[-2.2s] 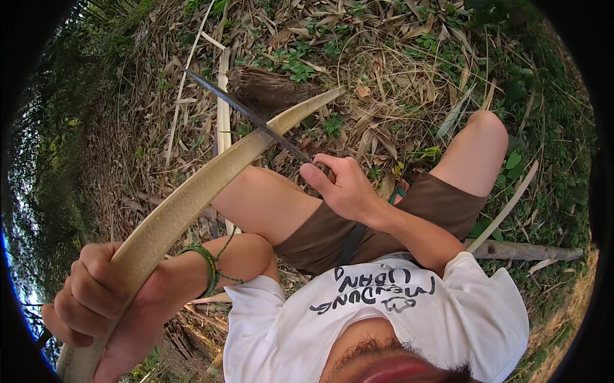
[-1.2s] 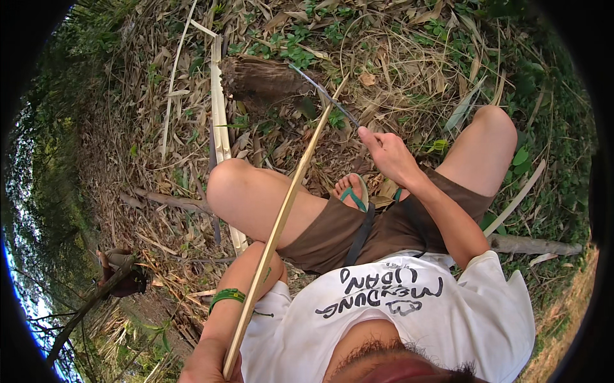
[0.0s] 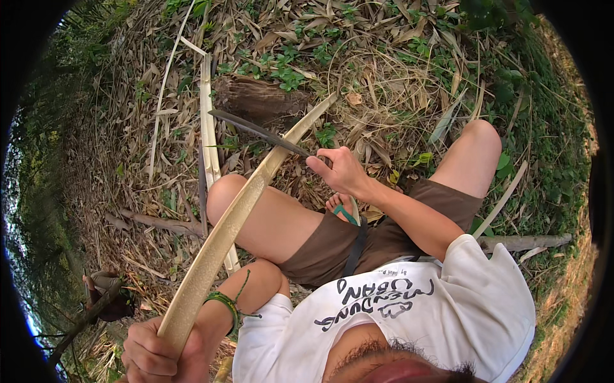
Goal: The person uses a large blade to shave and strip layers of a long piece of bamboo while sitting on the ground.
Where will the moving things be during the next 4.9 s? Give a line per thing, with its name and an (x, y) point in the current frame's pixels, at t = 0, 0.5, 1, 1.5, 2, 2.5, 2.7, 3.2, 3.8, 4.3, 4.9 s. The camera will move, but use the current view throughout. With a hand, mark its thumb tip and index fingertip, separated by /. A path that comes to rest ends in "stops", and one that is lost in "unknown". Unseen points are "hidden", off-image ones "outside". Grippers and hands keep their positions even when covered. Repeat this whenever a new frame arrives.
long split bamboo strip: (235, 215) (244, 232) (263, 225) (271, 226) (288, 241) (251, 324) (254, 334) (308, 283) (238, 272) (312, 186) (347, 140)
large steel machete: (271, 136) (302, 121) (337, 106) (348, 107) (318, 139) (331, 128) (336, 110) (323, 102) (334, 19) outside outside
left hand: outside outside outside outside outside outside outside outside (207, 359)/(211, 326) (294, 258)/(272, 238) (326, 148)/(356, 168)
right hand: (307, 160)/(326, 169) (335, 148)/(354, 166) (353, 124)/(372, 147) (358, 124)/(370, 147) (358, 171)/(370, 182) (360, 151)/(378, 171) (361, 134)/(378, 153) (329, 121)/(329, 135) (306, 58)/(318, 63) (310, 64)/(321, 67) (356, 5)/(354, 16)

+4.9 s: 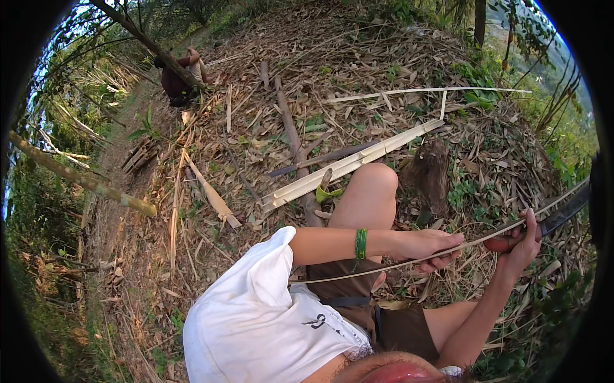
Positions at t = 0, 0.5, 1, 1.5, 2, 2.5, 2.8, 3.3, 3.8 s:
long split bamboo strip: (465, 245) (469, 217) (463, 190) (473, 197) (473, 191) (465, 190) (461, 183) (460, 201) (468, 195)
large steel machete: (563, 213) (555, 162) (516, 150) (479, 170) (499, 156) (457, 177) (426, 184) (497, 156) (434, 195)
left hand: (462, 234)/(450, 260) (463, 221)/(465, 236) (471, 202)/(473, 196) (478, 208)/(482, 207) (473, 204)/(475, 201) (462, 196)/(464, 191) (453, 201)/(456, 200) (459, 216)/(467, 213) (456, 217)/(461, 216)
right hand: (533, 210)/(526, 213) (540, 202)/(537, 209) (507, 190)/(509, 205) (487, 211)/(498, 226) (505, 207)/(513, 213) (486, 219)/(492, 222) (471, 220)/(479, 220) (507, 211)/(511, 215) (478, 224)/(485, 226)

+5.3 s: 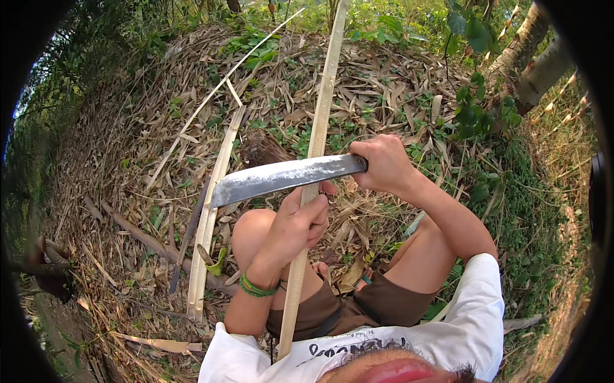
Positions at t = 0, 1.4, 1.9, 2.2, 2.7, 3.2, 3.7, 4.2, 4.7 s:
long split bamboo strip: (311, 188) (310, 187) (323, 185) (331, 182) (323, 180) (341, 182) (349, 190) (354, 201) (347, 209)
large steel machete: (296, 172) (294, 134) (321, 100) (328, 107) (309, 152) (359, 86) (349, 117) (375, 107) (405, 96)
left hand: (326, 197)/(336, 192) (327, 201)/(333, 196) (332, 214)/(338, 211) (333, 231)/(337, 228) (328, 236)/(330, 233) (332, 255)/(334, 253) (330, 294)/(331, 289) (330, 316)/(329, 312) (317, 273)/(333, 281)
right hand: (360, 167)/(364, 159) (354, 153)/(363, 149) (369, 128)/(376, 125) (379, 130)/(388, 127) (367, 147)/(377, 144) (396, 115)/(404, 116) (390, 135)/(397, 134) (406, 141)/(411, 140) (416, 135)/(421, 142)

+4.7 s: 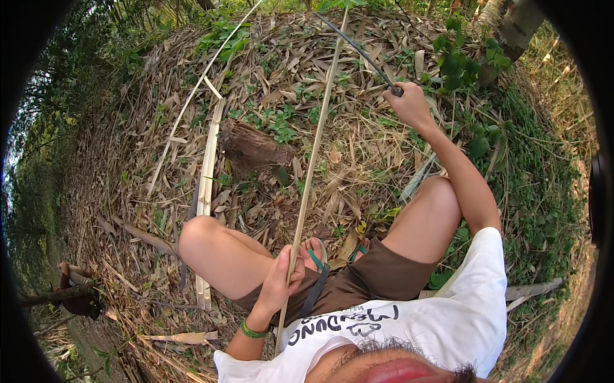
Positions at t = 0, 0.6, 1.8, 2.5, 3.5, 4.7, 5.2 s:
long split bamboo strip: (309, 182) (296, 153) (295, 160) (290, 169) (291, 143) (302, 162) (303, 168)
large steel machete: (363, 54) (261, 185) (289, 76) (267, 155) (274, 172) (309, 87) (307, 99)
left hand: (282, 250)/(306, 258) (314, 182)/(308, 183) (314, 180)/(303, 171) (309, 182)/(299, 174) (295, 208)/(291, 187) (299, 259)/(293, 250) (302, 271)/(291, 267)
right hand: (383, 93)/(392, 99) (329, 168)/(335, 161) (344, 120)/(354, 114) (329, 141)/(340, 133) (335, 152)/(341, 139) (360, 109)/(372, 109) (360, 109)/(368, 107)

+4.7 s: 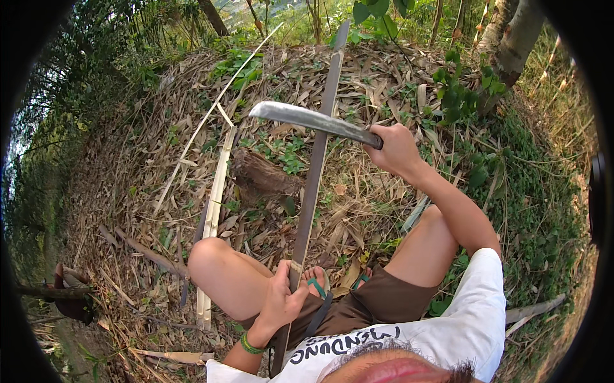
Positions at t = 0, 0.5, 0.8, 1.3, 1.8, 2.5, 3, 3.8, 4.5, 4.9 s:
long split bamboo strip: (311, 191) (312, 197) (315, 197) (321, 210) (323, 212) (345, 217) (291, 204) (293, 206) (290, 197) (291, 190)
large steel machete: (319, 122) (317, 133) (310, 158) (342, 96) (338, 101) (417, 100) (368, 93) (275, 193) (287, 127) (276, 216)
left hand: (305, 282)/(300, 273) (307, 293)/(297, 289) (305, 302)/(297, 296) (301, 313)/(295, 308) (302, 317)/(296, 311) (305, 332)/(297, 329) (301, 272)/(296, 270) (302, 222)/(306, 224) stops
right hand: (365, 143)/(376, 144) (365, 144)/(372, 141) (363, 152)/(372, 150) (377, 126)/(384, 127) (377, 124)/(385, 125) (417, 112)/(423, 120) (381, 130)/(389, 136) (334, 178)/(336, 168) (339, 146)/(347, 140) (329, 195)/(330, 184)

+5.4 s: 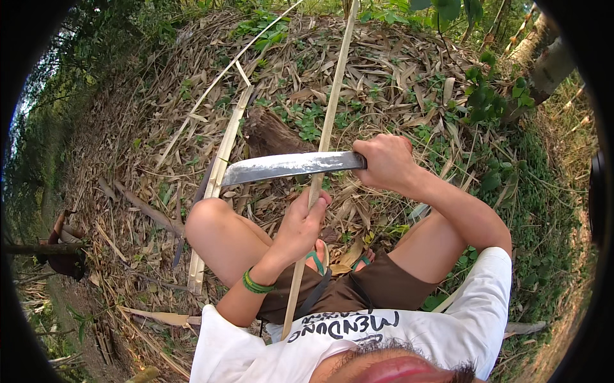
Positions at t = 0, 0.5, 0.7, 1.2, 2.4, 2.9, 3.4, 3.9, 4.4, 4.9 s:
long split bamboo strip: (318, 177) (326, 172) (329, 170) (323, 170) (329, 165) (336, 172) (337, 180) (346, 194) (328, 185) (313, 180)
large steel machete: (299, 164) (330, 101) (329, 106) (310, 150) (329, 135) (369, 76) (353, 97) (403, 74) (388, 79) (311, 107)
left hand: (323, 198)/(327, 201) (331, 203)/(334, 205) (331, 206)/(334, 209) (326, 207)/(329, 211) (314, 247)/(313, 250) (311, 266)/(310, 268) (314, 272)/(311, 274) (313, 289)/(307, 291) (312, 253)/(314, 264) (325, 217)/(325, 222)
right hand: (363, 160)/(372, 154) (384, 123)/(392, 121) (379, 134)/(389, 132) (369, 152)/(378, 148) (384, 144)/(392, 140) (407, 112)/(415, 112) (395, 124)/(401, 121) (421, 109)/(426, 111) (411, 118)/(417, 118) (367, 135)/(379, 129)

